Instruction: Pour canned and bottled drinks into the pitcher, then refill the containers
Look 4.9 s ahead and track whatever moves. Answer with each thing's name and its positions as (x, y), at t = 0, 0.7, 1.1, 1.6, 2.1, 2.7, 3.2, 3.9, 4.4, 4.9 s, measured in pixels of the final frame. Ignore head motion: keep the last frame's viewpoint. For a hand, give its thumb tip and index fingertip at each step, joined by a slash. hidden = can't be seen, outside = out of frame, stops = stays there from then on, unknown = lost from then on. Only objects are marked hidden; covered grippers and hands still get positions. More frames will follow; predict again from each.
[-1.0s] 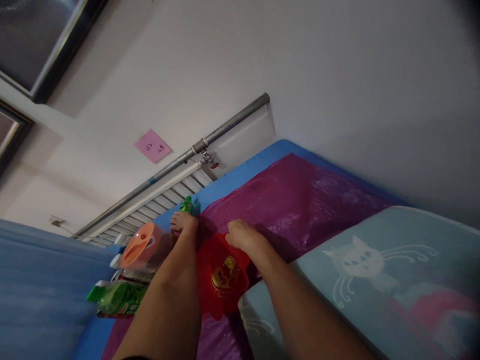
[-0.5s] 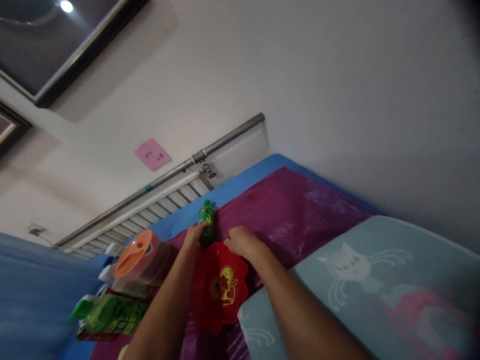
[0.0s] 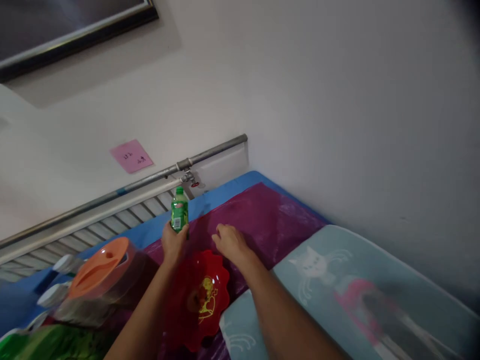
small green tea bottle: (179, 211) (185, 250) (183, 252) (184, 253) (188, 262) (172, 270) (177, 257) (188, 255) (195, 248) (196, 249)
green bottle cap: (179, 190) (184, 209) (183, 209) (184, 209) (191, 215) (173, 220) (171, 223) (123, 317) outside outside
left hand: (187, 221)/(180, 219) (189, 271)/(177, 254) (187, 277)/(174, 256) (186, 280)/(173, 257) (191, 289)/(177, 264) (183, 293)/(172, 266) (170, 290)/(154, 268) (127, 322)/(127, 305) (149, 342)/(151, 322) (120, 322)/(114, 314)
right hand: (215, 233)/(217, 232) (285, 249)/(287, 244) (303, 254)/(304, 247) (303, 255)/(304, 244) (252, 322)/(251, 291) (153, 295)/(163, 253) (167, 274)/(173, 242) (192, 265)/(180, 237) (196, 260)/(190, 232) (194, 261)/(189, 233)

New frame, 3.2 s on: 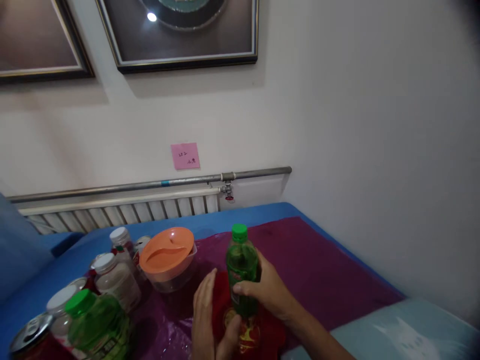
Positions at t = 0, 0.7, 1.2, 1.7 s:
small green tea bottle: (243, 272) (252, 273) (255, 268) (254, 269)
green bottle cap: (239, 232) (182, 321) outside outside
left hand: (228, 308)/(213, 275) (189, 330)/(186, 308) outside/(187, 338) (155, 325)/(145, 311)
right hand: (236, 288)/(235, 252) (254, 287)/(247, 251) (254, 282)/(250, 248) (250, 282)/(248, 248)

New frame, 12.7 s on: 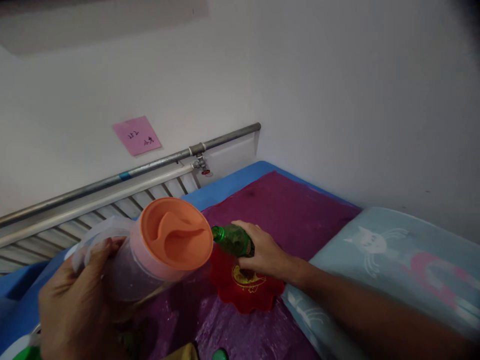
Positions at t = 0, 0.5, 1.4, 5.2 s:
small green tea bottle: (235, 241) (234, 241) (234, 242) (246, 235)
right hand: (242, 257)/(229, 224) (242, 257)/(229, 225) (241, 257)/(228, 226) (241, 249)/(239, 216)

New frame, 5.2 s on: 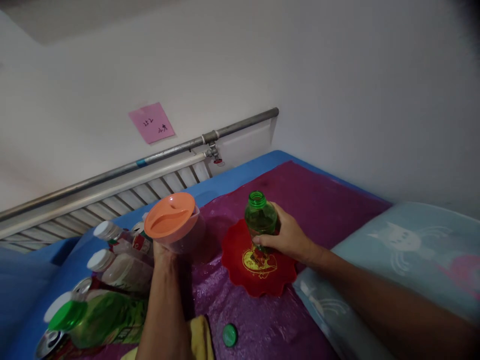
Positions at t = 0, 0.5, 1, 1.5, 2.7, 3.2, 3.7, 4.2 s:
small green tea bottle: (261, 223) (269, 217) (269, 216) (264, 221) (270, 210) (297, 187) (297, 189) (267, 168)
green bottle cap: (229, 335) (229, 335) (229, 335) (229, 312) (260, 187) (299, 159) (300, 160) (288, 152)
right hand: (255, 236)/(254, 204) (258, 232)/(257, 198) (258, 230)/(258, 198) (255, 237)/(254, 202) (262, 229)/(260, 196) (280, 192)/(292, 173) (289, 186)/(300, 168) (298, 219)/(291, 221)

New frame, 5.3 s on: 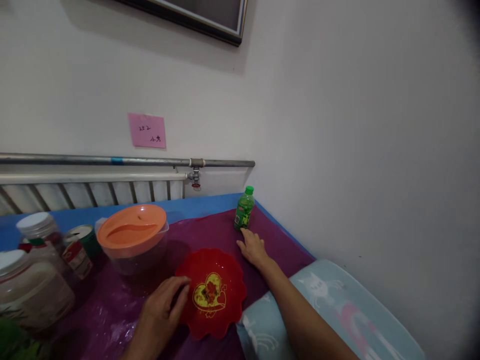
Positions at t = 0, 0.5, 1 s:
left hand: (188, 288)/(192, 284) (187, 286)/(192, 281) (173, 275)/(181, 265)
right hand: (240, 241)/(239, 229) (235, 230)/(239, 225) (221, 239)/(220, 233)

